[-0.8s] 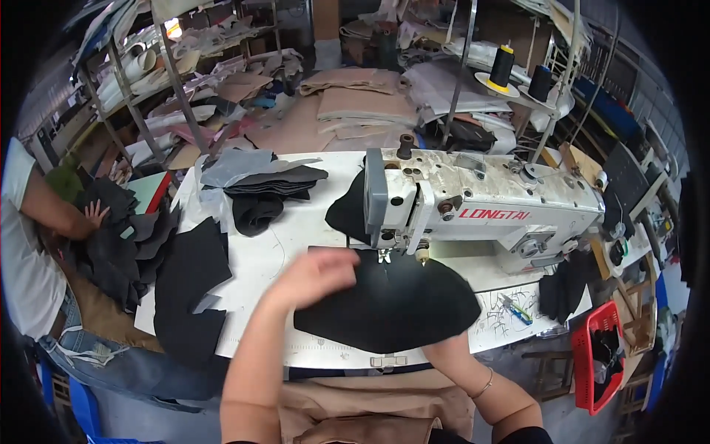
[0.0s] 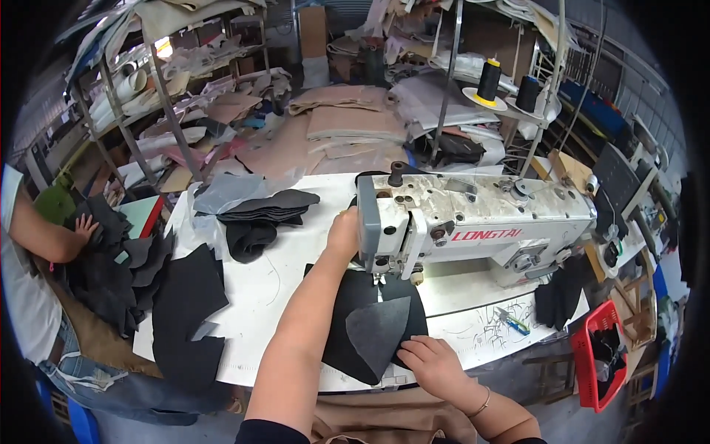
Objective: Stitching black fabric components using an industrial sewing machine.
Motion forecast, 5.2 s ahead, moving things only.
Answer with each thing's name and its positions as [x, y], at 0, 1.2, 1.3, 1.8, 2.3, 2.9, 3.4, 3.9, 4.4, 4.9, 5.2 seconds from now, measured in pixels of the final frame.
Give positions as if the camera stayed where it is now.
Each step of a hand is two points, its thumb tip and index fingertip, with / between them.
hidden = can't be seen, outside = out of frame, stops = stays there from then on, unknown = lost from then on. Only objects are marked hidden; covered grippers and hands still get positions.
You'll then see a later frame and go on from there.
black fabric panel with curved flap: [372, 322] [375, 320] [377, 319] [362, 316] [372, 320] [367, 319] [366, 311] [364, 309] [365, 299] [363, 287] [362, 286]
stitched black fabric piece: [366, 191] [399, 173] [403, 173] [355, 219] stops
left hand: [360, 222]/[358, 217] [375, 214]/[373, 212] [371, 209]/[372, 210] [384, 358]/[383, 331] [385, 376]/[402, 346] [396, 375]/[411, 355] [384, 368]/[401, 347] [380, 371]/[402, 352] [382, 353]/[397, 336] [371, 340]/[388, 326] [367, 339]/[384, 330]
right hand: [414, 364]/[403, 353] [417, 362]/[406, 351] [418, 362]/[408, 351] [411, 359]/[403, 342] [448, 294]/[445, 290] [411, 348]/[404, 339] [408, 342]/[400, 334] [410, 341]/[400, 333] [408, 327]/[402, 322] [410, 308]/[403, 302] [414, 307]/[401, 302]

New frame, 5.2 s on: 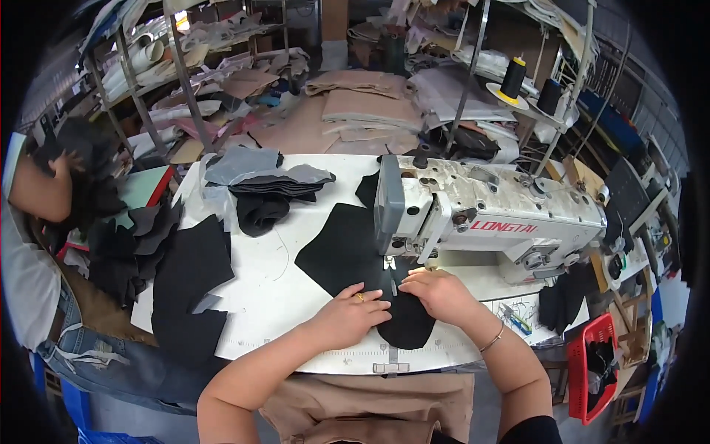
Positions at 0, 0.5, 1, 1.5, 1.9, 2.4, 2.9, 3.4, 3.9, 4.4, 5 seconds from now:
black fabric panel with curved flap: [366, 270] [365, 264] [365, 262] [364, 260] [362, 252] [362, 251] [362, 249] [361, 247] stops
left hand: [368, 324]/[385, 316] [370, 315]/[382, 309] [385, 329]/[401, 320] [375, 324]/[391, 316] [367, 309]/[383, 302] [368, 312]/[388, 302] [369, 307]/[387, 297] [367, 306]/[384, 296] [367, 303]/[384, 292] stops
right hand: [418, 295]/[405, 288] [411, 294]/[400, 289] [417, 291]/[404, 282] [410, 291]/[406, 285] [414, 281]/[401, 271] [415, 282]/[399, 271] [410, 281]/[402, 273] [410, 281]/[403, 274] [410, 276]/[403, 273] stops

